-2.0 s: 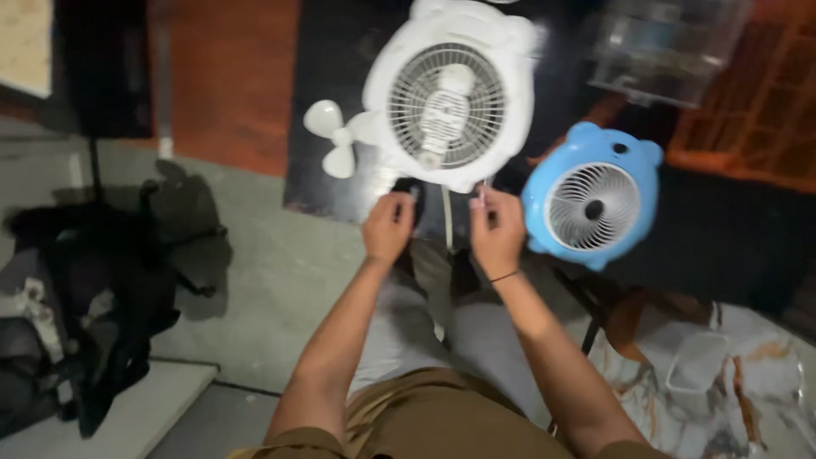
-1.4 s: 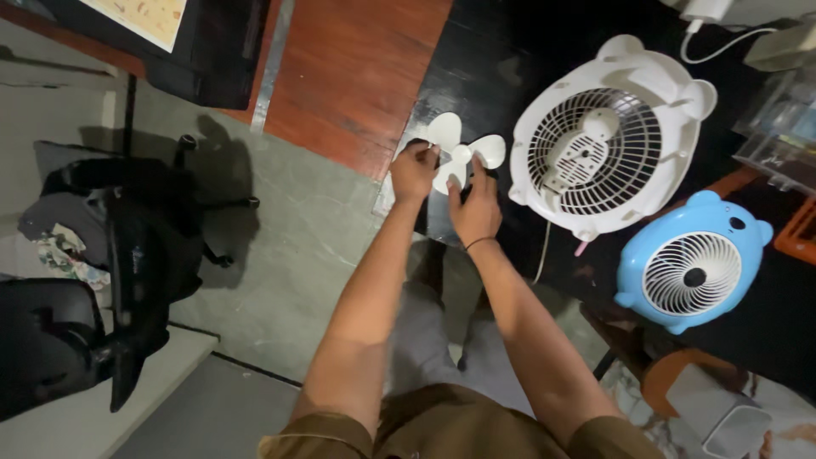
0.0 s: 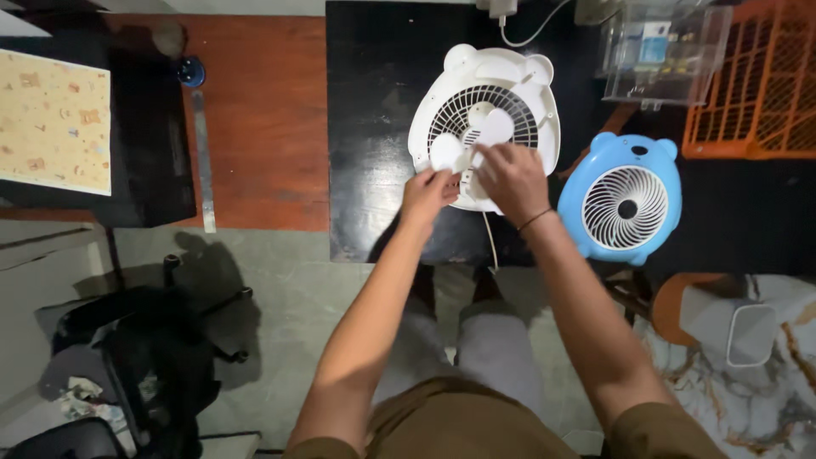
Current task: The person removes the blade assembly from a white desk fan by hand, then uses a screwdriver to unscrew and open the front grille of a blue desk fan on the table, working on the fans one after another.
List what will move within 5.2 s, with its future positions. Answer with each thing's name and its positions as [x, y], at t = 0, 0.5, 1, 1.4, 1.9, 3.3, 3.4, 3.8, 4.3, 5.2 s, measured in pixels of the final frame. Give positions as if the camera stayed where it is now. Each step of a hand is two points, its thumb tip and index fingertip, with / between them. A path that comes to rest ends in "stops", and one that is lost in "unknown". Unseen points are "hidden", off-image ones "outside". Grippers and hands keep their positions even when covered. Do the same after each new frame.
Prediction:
white three-blade fan propeller: [471, 150] [484, 148] [490, 148] [490, 149] [485, 147] [489, 149] stops
left hand: [448, 169]/[455, 170] [458, 146]/[465, 153] [484, 151]/[482, 155] [487, 152]/[481, 156] [484, 153]/[485, 160] [482, 150]/[475, 144] [484, 149]/[479, 143] [483, 147]/[482, 147] [484, 148]/[482, 147] [455, 143]/[453, 140]
right hand: [477, 169]/[477, 146] [485, 163]/[488, 139] [486, 165]/[492, 140] [494, 158]/[513, 149] [487, 159]/[494, 152] [491, 150]/[495, 143] [490, 150]/[496, 142] [487, 148]/[495, 141] [488, 145]/[494, 139] [535, 149]/[552, 136]

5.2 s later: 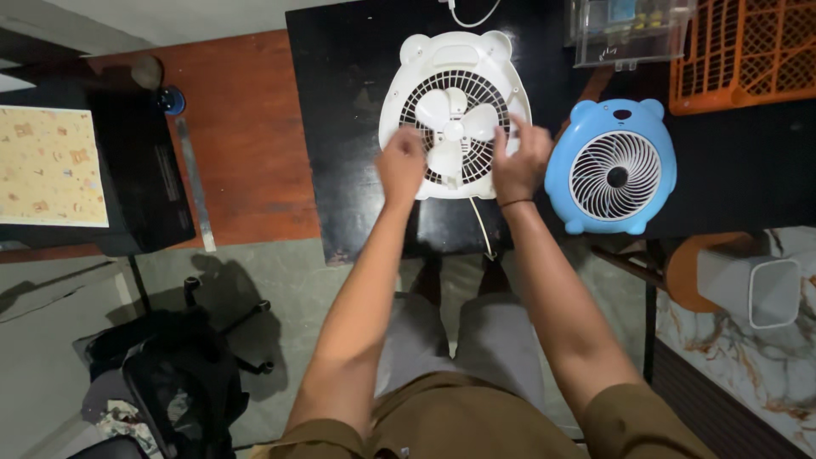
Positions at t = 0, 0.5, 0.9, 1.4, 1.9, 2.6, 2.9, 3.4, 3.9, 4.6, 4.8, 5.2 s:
white three-blade fan propeller: [454, 130] [462, 139] [459, 156] [453, 156] [453, 156] [453, 156] [453, 156] [453, 156] hidden hidden hidden hidden
white fan body with rear grille: [455, 119] [461, 128] [453, 146] [423, 148] [423, 148] [423, 148] [423, 148] [423, 148] [423, 148] hidden hidden hidden
blue bear-shaped front grille cover: [613, 168] [613, 168] [613, 168] [604, 169] [596, 173] [590, 183] [584, 189] [605, 175] [494, 146] [464, 150] stops
left hand: [416, 131]/[416, 128] [393, 157]/[395, 154] [400, 183]/[375, 174] [572, 198]/[547, 158] [582, 186]/[542, 154] [550, 179]/[533, 163] [543, 189]/[527, 169] [545, 185]/[538, 159] [426, 163]/[417, 140] [397, 166]/[388, 147] [399, 167]/[388, 148] [412, 167]/[393, 145]
right hand: [495, 125]/[510, 110] [514, 148]/[531, 134] [515, 166]/[536, 154] [648, 177]/[678, 166] [648, 179]/[666, 165] [655, 177]/[666, 176] [653, 179]/[652, 186] [676, 189]/[680, 191] [555, 155]/[573, 151] [515, 155]/[538, 154] [515, 157]/[540, 153] [522, 155]/[543, 149]

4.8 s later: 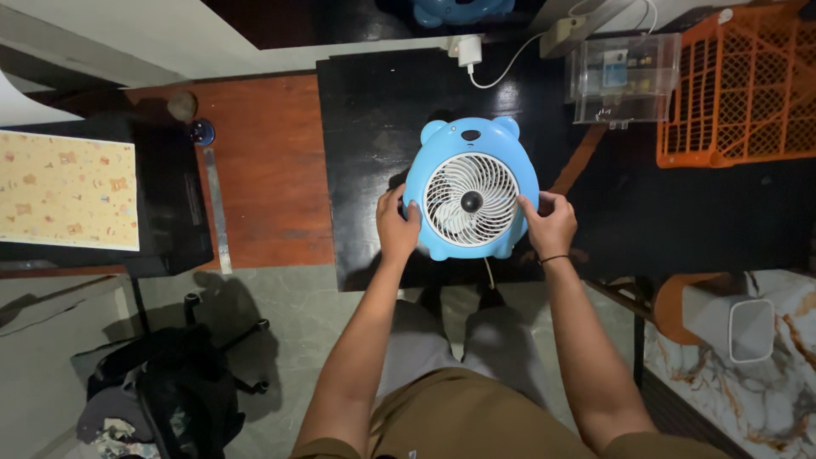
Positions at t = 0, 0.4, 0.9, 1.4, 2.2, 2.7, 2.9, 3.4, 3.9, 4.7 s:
white fan body with rear grille: hidden hidden hidden hidden [464, 178] [465, 195] [465, 195] [462, 197] [458, 203] [448, 206]
blue bear-shaped front grille cover: [471, 190] [475, 190] [471, 187] [472, 191] [451, 213] [435, 208] [435, 207] [431, 193] [450, 187] [453, 186]
left hand: [413, 203]/[403, 185] [426, 204]/[409, 184] [424, 204]/[405, 184] [424, 205]/[410, 185] [397, 202]/[390, 173] [402, 169]/[412, 135] [404, 161]/[403, 127] [450, 239]/[425, 211] [422, 218]/[424, 184] [418, 206]/[422, 176]
right hand: [519, 199]/[542, 195] [526, 197]/[545, 192] [522, 192]/[541, 180] [531, 192]/[531, 176] [493, 252]/[508, 236] [448, 265]/[469, 260] [445, 265]/[466, 262] [414, 271]/[430, 251] [476, 238]/[484, 225] [484, 193]/[482, 168]

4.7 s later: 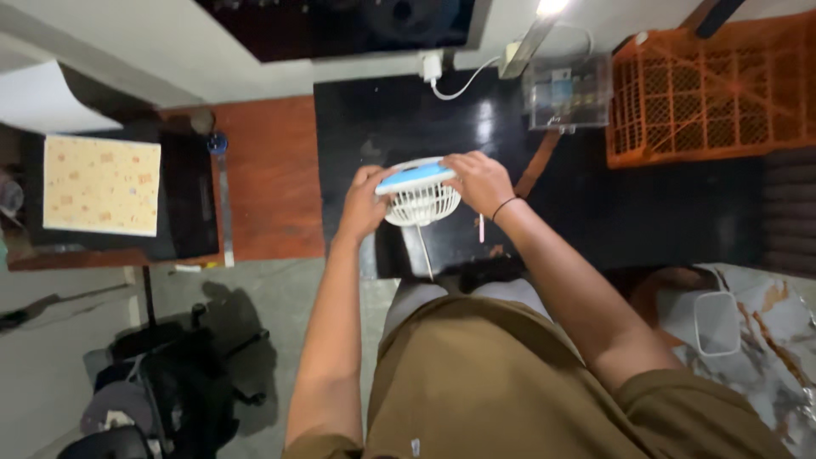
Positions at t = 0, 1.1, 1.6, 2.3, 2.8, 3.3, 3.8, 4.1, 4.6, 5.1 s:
white fan body with rear grille: [421, 201] [430, 197] [429, 192] [434, 185] [428, 188] [431, 193] [435, 196] [434, 196] [442, 191] [441, 192]
blue bear-shaped front grille cover: [416, 175] [430, 167] [424, 162] [424, 161] [423, 159] [433, 163] [436, 169] [434, 168] [424, 165] [422, 168]
orange-handled screwdriver: hidden outside outside outside outside outside [544, 159] [587, 137] [578, 126] [583, 128]
left hand: [391, 197]/[394, 170] [408, 194]/[400, 160] [426, 179]/[414, 152] [427, 177]/[414, 150] [426, 173]/[413, 147] [424, 183]/[414, 156] [425, 187]/[413, 160] [423, 190]/[412, 162] [432, 182]/[406, 167] [433, 189]/[402, 173]
right hand: [446, 184]/[443, 163] [487, 110]/[484, 85] outside outside outside outside [551, 171]/[561, 163] [590, 137]/[602, 136] [575, 120]/[589, 120] [585, 127]/[598, 126]

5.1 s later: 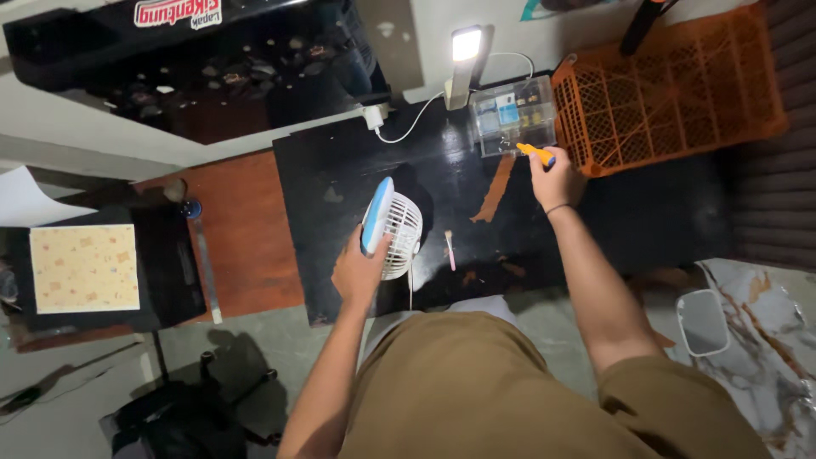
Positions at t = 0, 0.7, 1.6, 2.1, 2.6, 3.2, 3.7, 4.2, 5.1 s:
orange-handled screwdriver: [532, 152] [455, 218] [429, 245] [430, 243] [431, 241] [451, 236] [452, 231] [446, 228] [436, 227]
left hand: [389, 237]/[359, 224] [383, 224]/[386, 213] [363, 228]/[370, 219] [366, 228]/[377, 219] [375, 227]/[384, 226] [368, 216]/[380, 210] [389, 231]/[373, 207] stops
right hand: [532, 152]/[546, 149] [477, 229]/[473, 217] [448, 258]/[445, 243] [445, 257]/[448, 240] [447, 257]/[450, 237] [462, 252]/[462, 235] [460, 243]/[464, 228] [454, 238]/[459, 223] [443, 238]/[448, 225]

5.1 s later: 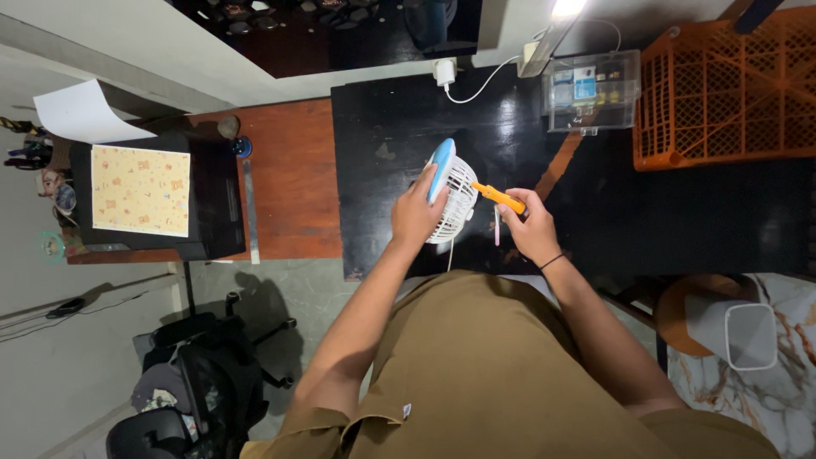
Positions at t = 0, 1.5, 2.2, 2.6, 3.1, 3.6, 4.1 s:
white fan body with rear grille: [454, 200] [437, 213] stops
orange-handled screwdriver: [495, 195] [430, 196] [435, 198] [436, 197] stops
left hand: [445, 191]/[434, 165] [408, 200]/[399, 184] [408, 204]/[401, 186] [412, 202]/[400, 184] stops
right hand: [501, 207]/[508, 194] [437, 213]/[441, 190] [437, 209]/[450, 192] [443, 210]/[445, 193] [441, 214]/[447, 195] [444, 209]/[454, 193] [448, 207]/[459, 196]

